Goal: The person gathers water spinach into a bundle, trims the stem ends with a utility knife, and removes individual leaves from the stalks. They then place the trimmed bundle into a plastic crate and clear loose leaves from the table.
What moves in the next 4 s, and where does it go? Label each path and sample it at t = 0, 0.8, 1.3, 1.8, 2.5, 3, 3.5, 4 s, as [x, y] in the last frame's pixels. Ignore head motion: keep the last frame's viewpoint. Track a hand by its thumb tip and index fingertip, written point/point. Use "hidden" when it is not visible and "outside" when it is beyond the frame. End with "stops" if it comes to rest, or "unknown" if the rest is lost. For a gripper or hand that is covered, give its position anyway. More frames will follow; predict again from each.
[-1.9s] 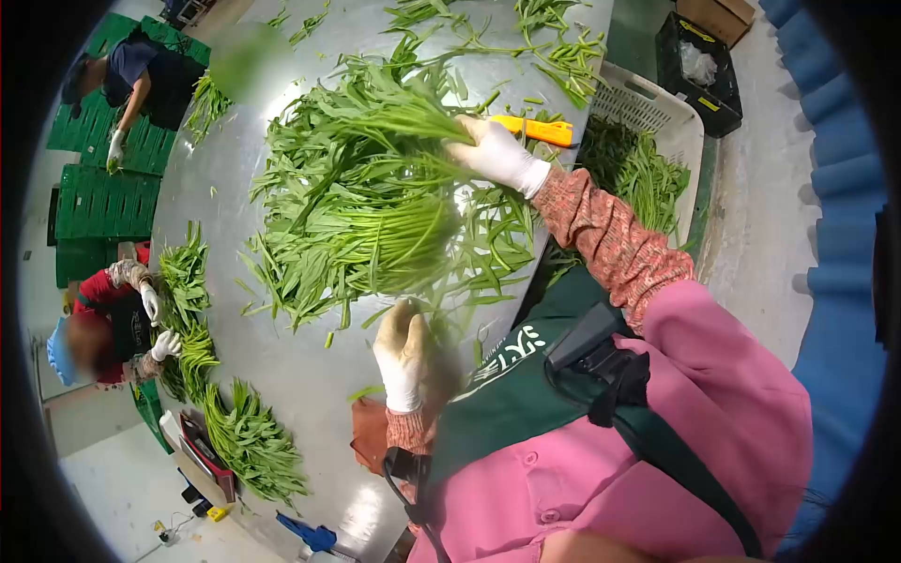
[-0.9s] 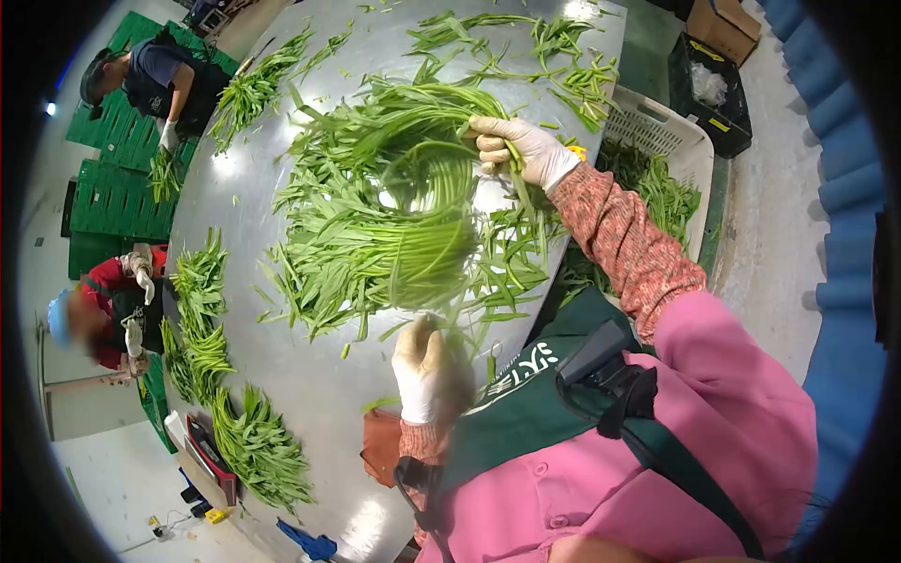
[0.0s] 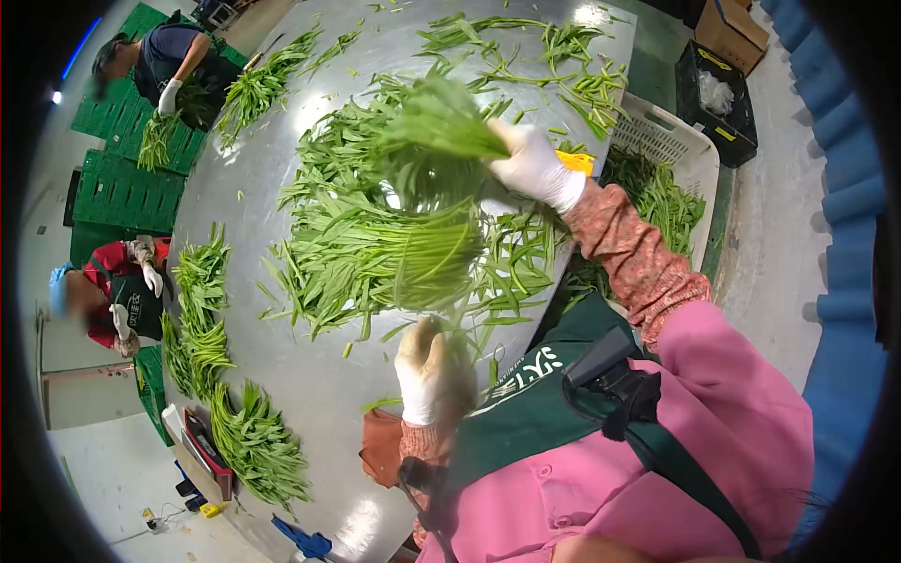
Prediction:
bundle of water spinach: [436, 124] [359, 263] [309, 337] [328, 354] [336, 313] [354, 295] [351, 286] [364, 268]
left hand: [442, 337]/[431, 319] [454, 299]/[446, 270] [334, 351]/[347, 333] [344, 338]/[349, 327] [353, 344]/[357, 334] [401, 308]/[406, 302] [423, 332]/[428, 321] [443, 399]/[433, 385]
right hand: [482, 155]/[485, 140] [455, 316]/[448, 295] [444, 338]/[436, 322] [504, 224]/[499, 173] [433, 246]/[424, 227] [423, 281]/[412, 250] [415, 237]/[404, 223] [423, 260]/[411, 235]

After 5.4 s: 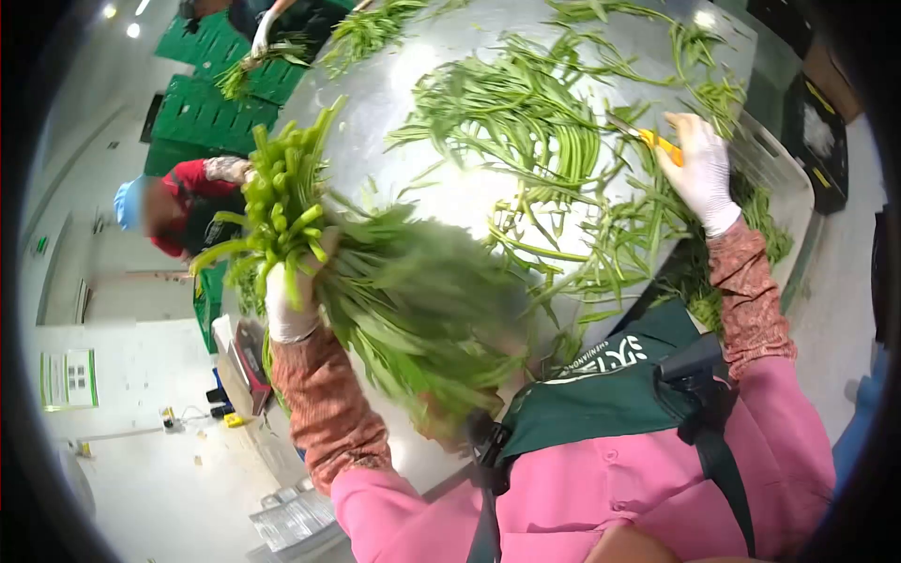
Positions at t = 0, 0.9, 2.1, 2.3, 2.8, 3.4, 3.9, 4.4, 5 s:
bundle of water spinach: [387, 281] [548, 297] [544, 296] [532, 297] [525, 306] [523, 200] [538, 220] [475, 219] [451, 237]
orange-yellow utility knife: [657, 144] [588, 194] [600, 183] [642, 172] [614, 155] [633, 158] [650, 161] stops
left hand: [325, 232]/[309, 205] [560, 224]/[571, 213] [548, 231]/[565, 206] [526, 243]/[565, 203] [497, 269]/[555, 209] [480, 181]/[420, 129] [530, 186]/[493, 134] [348, 188]/[318, 173] [337, 230]/[307, 226]
right hand: [659, 146]/[668, 120] [602, 217]/[618, 196] [595, 201]/[601, 171] [636, 180]/[640, 164] [614, 169]/[618, 154] [590, 146]/[596, 82] [540, 227]/[555, 202] [733, 81]/[745, 35] [648, 271]/[656, 266]

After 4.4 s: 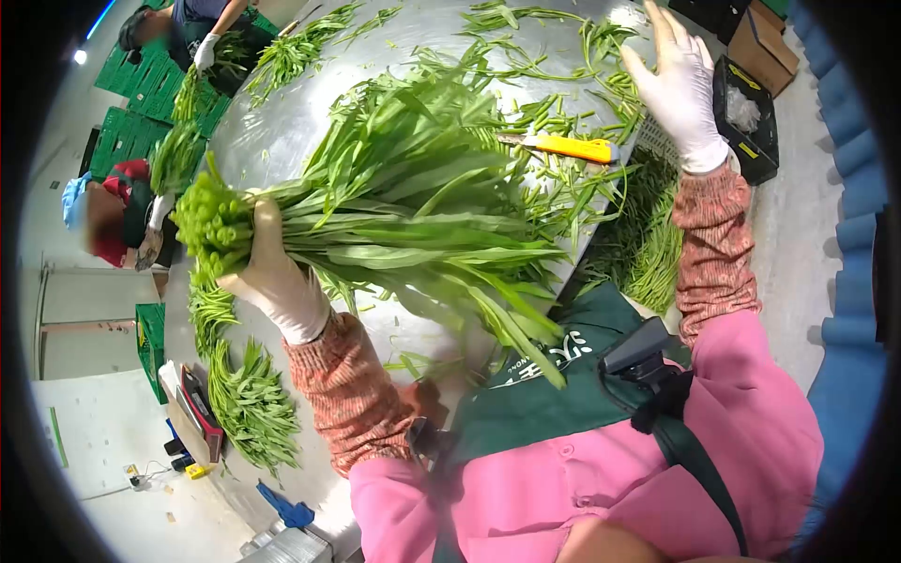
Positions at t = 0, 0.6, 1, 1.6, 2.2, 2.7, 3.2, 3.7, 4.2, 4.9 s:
bundle of water spinach: [380, 218] [362, 242] [383, 254] [372, 255] [364, 270] [374, 278] [384, 274] [477, 321] [437, 333] [434, 327]
left hand: [258, 198]/[232, 186] [253, 244]/[226, 242] [249, 274]/[258, 255] [274, 295]/[273, 278] [270, 309]/[264, 297] [268, 314]/[277, 288] [282, 312]/[271, 302] [431, 305]/[396, 281] [390, 299]/[374, 288] [386, 292]/[374, 281]
right hand: [633, 55]/[643, 10] [568, 254]/[576, 248] [533, 185]/[528, 164] [552, 210]/[547, 192] [541, 221]/[535, 202] [512, 310]/[478, 301] [508, 221]/[501, 215] [498, 258]/[466, 265] [511, 390]/[472, 311] [503, 382]/[470, 342]

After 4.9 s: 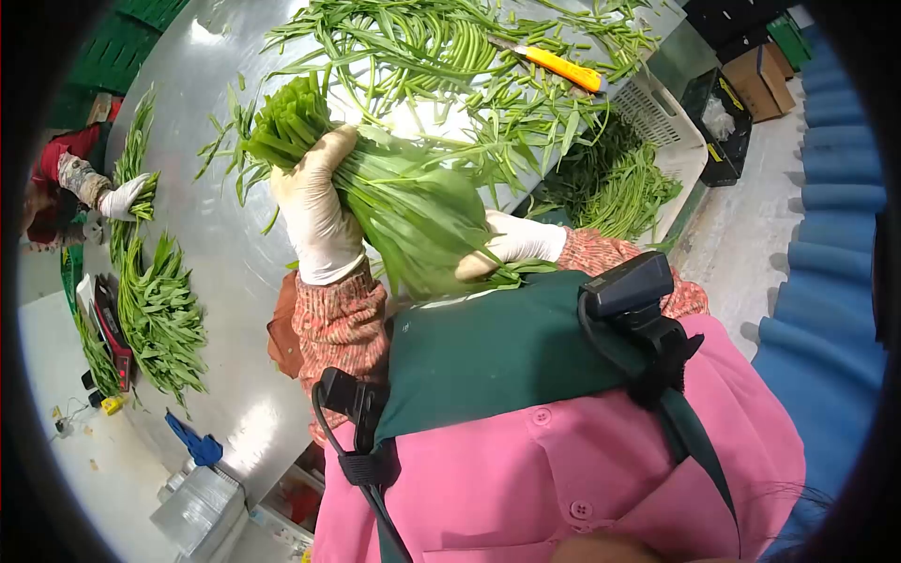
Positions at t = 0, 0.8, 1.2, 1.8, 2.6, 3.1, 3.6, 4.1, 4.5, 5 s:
bundle of water spinach: [387, 194] [405, 122] [504, 125] [526, 45] [475, 5] [576, 2] [497, 25] [519, 17] [472, 38] [476, 37]
left hand: [342, 133]/[329, 121] [362, 52]/[344, 39] [322, 144]/[316, 136] [314, 76]/[306, 59] [452, 56]/[439, 12] [343, 96]/[351, 101] [412, 57]/[403, 31] [367, 125]/[359, 118] [415, 41]/[434, 74] [381, 49]/outside
right hand: [458, 280]/[420, 231] [476, 228]/[446, 183] [569, 151]/[559, 115] [598, 93]/[617, 28] [526, 71]/outside [632, 41]/[644, 5] [554, 65]/[574, 10] [580, 46]/[608, 2] [542, 61]/outside [582, 43]/outside

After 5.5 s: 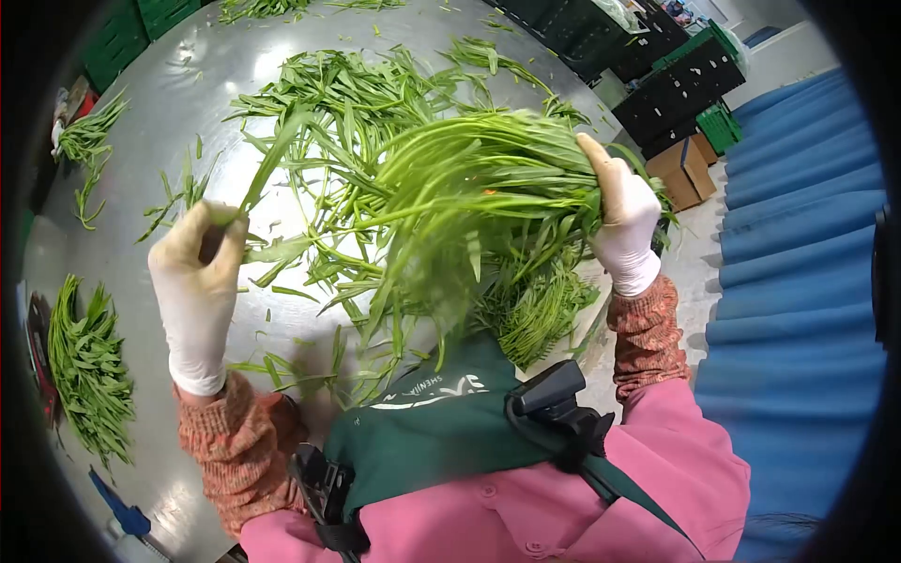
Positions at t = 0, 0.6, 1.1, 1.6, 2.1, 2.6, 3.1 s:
bundle of water spinach: [479, 183] [484, 200] [489, 200] [484, 194] [473, 216] [481, 209] [504, 212]
left hand: [235, 229]/[236, 224] [423, 232]/[440, 196] [370, 252]/[370, 250] [310, 235]/[314, 179] [366, 258]/[372, 236] [328, 270]/[320, 250] [314, 256]/[306, 234]
right hand: [588, 187]/[585, 137] [550, 209]/[534, 151] [579, 199]/[577, 143] [574, 198]/[587, 140] [551, 219]/[559, 158] [575, 210]/[568, 158] [590, 217]/[609, 175]

